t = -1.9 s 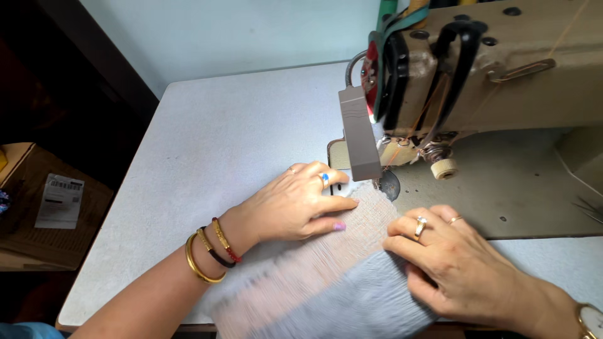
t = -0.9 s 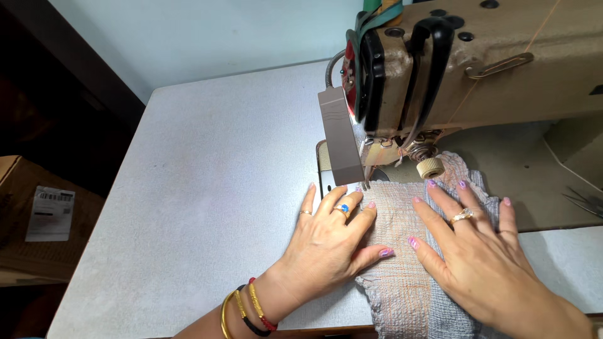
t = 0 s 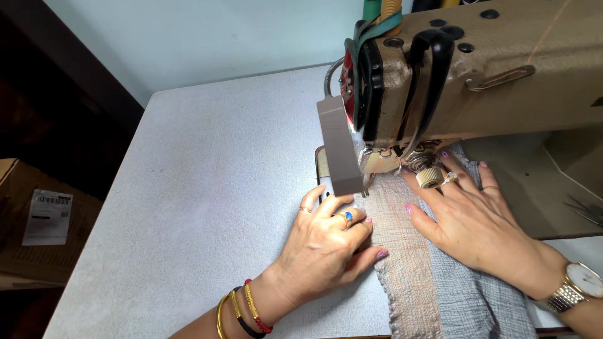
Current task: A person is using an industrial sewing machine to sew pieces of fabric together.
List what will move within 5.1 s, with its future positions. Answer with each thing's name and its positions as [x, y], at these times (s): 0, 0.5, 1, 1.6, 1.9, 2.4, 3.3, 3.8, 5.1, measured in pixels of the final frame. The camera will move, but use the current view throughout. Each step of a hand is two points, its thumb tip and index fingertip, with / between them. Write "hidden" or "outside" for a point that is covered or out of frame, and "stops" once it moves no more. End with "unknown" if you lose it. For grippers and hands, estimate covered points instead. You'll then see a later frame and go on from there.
blue and peach woven fabric piece: [424, 247] [425, 232] [418, 223] [413, 225] [404, 214] [404, 214] [405, 195] [403, 188] [286, 130]
left hand: [387, 254]/[364, 236] [378, 229]/[346, 215] [369, 210]/[363, 187] [385, 240]/[349, 224] [376, 224]/[350, 210] [379, 234]/[352, 223] [373, 219]/[352, 218] [372, 217]/[346, 216] [314, 152]/[296, 149]
right hand: [412, 214]/[407, 174] [406, 196]/[401, 162] [399, 177]/[393, 158] [403, 215]/[396, 175] [400, 200]/[396, 171] [395, 194]/[404, 176] [403, 165]/[415, 169] [423, 186]/[433, 187] [404, 175]/[438, 184]

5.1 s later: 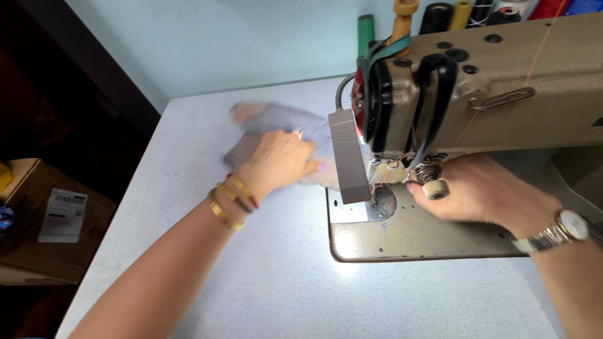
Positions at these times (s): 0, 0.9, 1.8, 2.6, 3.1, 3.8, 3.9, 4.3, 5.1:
blue and peach woven fabric piece: [297, 141] [310, 271] [335, 269] [340, 256] [335, 248] [328, 232] [327, 230] [325, 218] [321, 195]
left hand: [323, 163]/[305, 160] [354, 292]/[361, 245] [400, 290]/[382, 240] [424, 320]/[394, 246] [401, 297]/[385, 240] [381, 276]/[376, 224] [379, 274]/[375, 227] [378, 262]/[375, 225] [374, 231]/[366, 216]
right hand: [412, 189]/[446, 199] [408, 220]/[375, 210] [415, 216]/[389, 209] [423, 208]/[397, 202] [417, 218]/[382, 216] [408, 217]/[381, 212] [406, 216]/[382, 213] [404, 208]/[380, 196] [406, 210]/[382, 206]

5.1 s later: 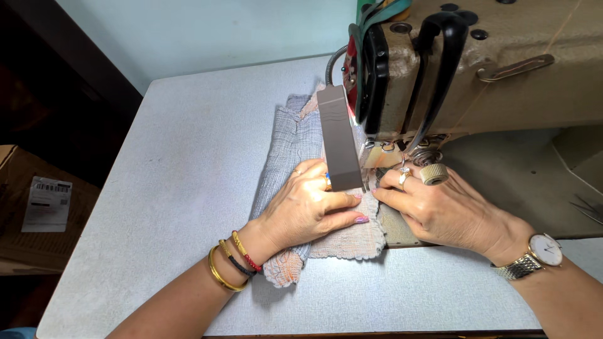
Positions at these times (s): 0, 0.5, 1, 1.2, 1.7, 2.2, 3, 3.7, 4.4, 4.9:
blue and peach woven fabric piece: [309, 181] [308, 161] [307, 161] [308, 158] [309, 151] [307, 146] [300, 139] [376, 264] [403, 277] [411, 275]
left hand: [365, 218]/[357, 202] [357, 228]/[351, 188] [348, 225]/[368, 225] [345, 224]/[367, 225] [344, 211]/[368, 216] [351, 204]/[369, 200] [320, 171]/[325, 152] [371, 296]/[339, 264] [355, 209]/[339, 194] [366, 229]/[356, 212]
right hand: [399, 196]/[374, 192] [401, 195]/[375, 193] [393, 197]/[369, 196] [397, 199]/[370, 197] [398, 190]/[379, 191] [408, 188]/[369, 171] [411, 183]/[376, 168] [379, 243]/[401, 203] [395, 226]/[393, 194] [411, 236]/[395, 206]

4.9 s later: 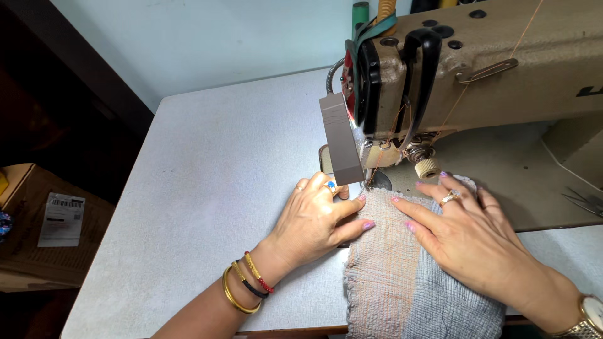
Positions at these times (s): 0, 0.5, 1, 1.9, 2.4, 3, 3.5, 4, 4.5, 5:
blue and peach woven fabric piece: [415, 266] [432, 255] [436, 248] [431, 245] [431, 236] [425, 232] [423, 225] [418, 214] [412, 204] [411, 201]
left hand: [370, 223]/[360, 209] [388, 243]/[367, 219] [390, 247]/[374, 208] [391, 241]/[371, 215] [383, 224]/[371, 216] [369, 204]/[362, 199] [393, 237]/[358, 226] [388, 229]/[358, 214] [380, 220]/[366, 218] [379, 223]/[373, 214]
right hand: [413, 231]/[397, 204] [417, 225]/[408, 195] [421, 210]/[406, 182] [412, 228]/[405, 189] [405, 205]/[398, 170] [398, 187]/[403, 172] [405, 208]/[405, 176] [406, 217]/[402, 176] [398, 198]/[401, 172] [397, 187]/[404, 169]

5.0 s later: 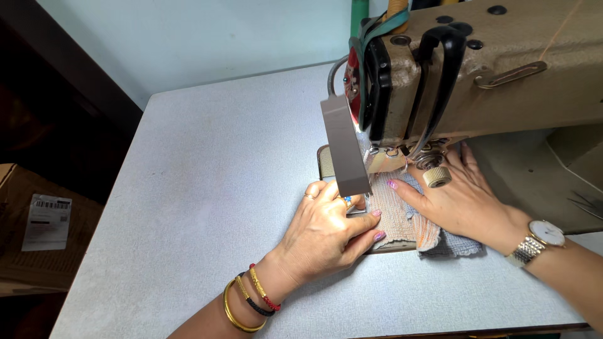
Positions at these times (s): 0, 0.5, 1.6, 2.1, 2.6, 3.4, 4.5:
blue and peach woven fabric piece: [415, 207] [413, 199] [397, 170] [316, 80] [258, 192] [330, 262] [344, 251]
left hand: [383, 233]/[375, 222] [382, 233]/[380, 222] [344, 129]/[346, 115] [339, 115]/[333, 119] [292, 201]/[264, 183] [403, 311]/[379, 243] [411, 261]/[361, 196]
right hand: [398, 191]/[405, 172] [397, 174]/[392, 151] [382, 146]/[381, 130] [407, 149]/[406, 136] [406, 153]/[407, 142] [405, 157]/[409, 150] [408, 159]/[416, 157]

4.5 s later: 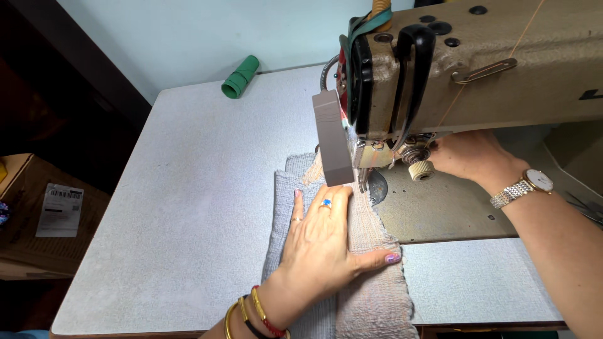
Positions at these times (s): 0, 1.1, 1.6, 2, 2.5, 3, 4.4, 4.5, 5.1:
blue and peach woven fabric piece: [334, 245] [323, 216] [314, 200] [312, 185] [308, 174] [307, 164] [300, 134] [299, 134] [285, 215]
left hand: [398, 256]/[354, 193] [379, 206]/[347, 143] [362, 250]/[362, 221] [357, 260]/[371, 242] [363, 239]/[374, 225] [363, 219]/[371, 205] [351, 179]/[342, 165] [351, 179]/[339, 148] [328, 207]/[300, 195]
right hand: [403, 158]/[412, 157] [403, 164]/[415, 166] [402, 200]/[377, 192] [402, 192]/[377, 184] [403, 191]/[376, 184] [401, 194]/[375, 192] [397, 199]/[372, 197] [397, 199]/[373, 199] [370, 228]/[389, 222]

